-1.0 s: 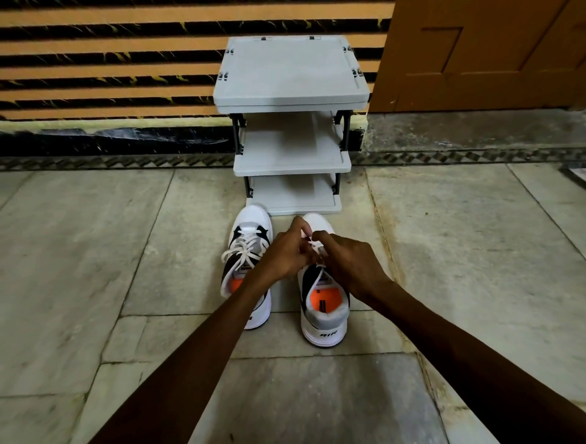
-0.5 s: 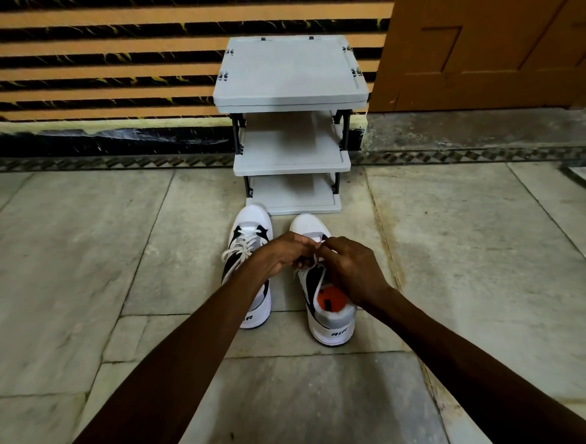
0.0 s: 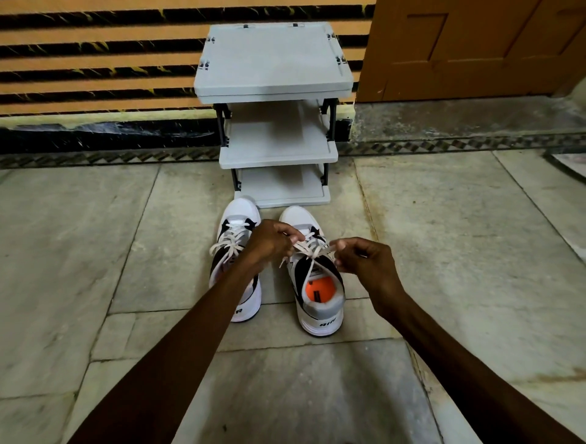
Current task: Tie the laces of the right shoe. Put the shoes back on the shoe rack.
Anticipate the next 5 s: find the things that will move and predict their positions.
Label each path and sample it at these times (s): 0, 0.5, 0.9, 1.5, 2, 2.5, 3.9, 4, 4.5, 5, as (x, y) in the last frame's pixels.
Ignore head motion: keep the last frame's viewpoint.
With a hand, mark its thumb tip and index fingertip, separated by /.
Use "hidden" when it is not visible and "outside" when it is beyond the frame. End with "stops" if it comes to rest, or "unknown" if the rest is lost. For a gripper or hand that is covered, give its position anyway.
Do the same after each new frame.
white and black sneaker: (312, 271) (314, 271) (311, 273) (311, 274) (310, 269) (298, 254) (328, 199) (331, 145) outside (310, 12)
white and black sneaker: (235, 256) (235, 256) (235, 256) (235, 256) (235, 256) (236, 257) (225, 205) (220, 161) outside (245, 22)
left hand: (296, 239)/(301, 240) (302, 233)/(292, 237) (299, 242)/(289, 231) (299, 241)/(290, 238) (285, 249)/(273, 251) (252, 292)/(245, 276) (206, 245)/(234, 175) (192, 198)/(218, 120) outside (238, 17)/outside
right hand: (337, 244)/(331, 249) (334, 236)/(326, 258) (333, 243)/(323, 269) (340, 250)/(328, 273) (302, 318)/(303, 295) (296, 299)/(299, 269) (323, 264)/(337, 197) (326, 210)/(344, 139) (303, 17)/outside (300, 17)/outside

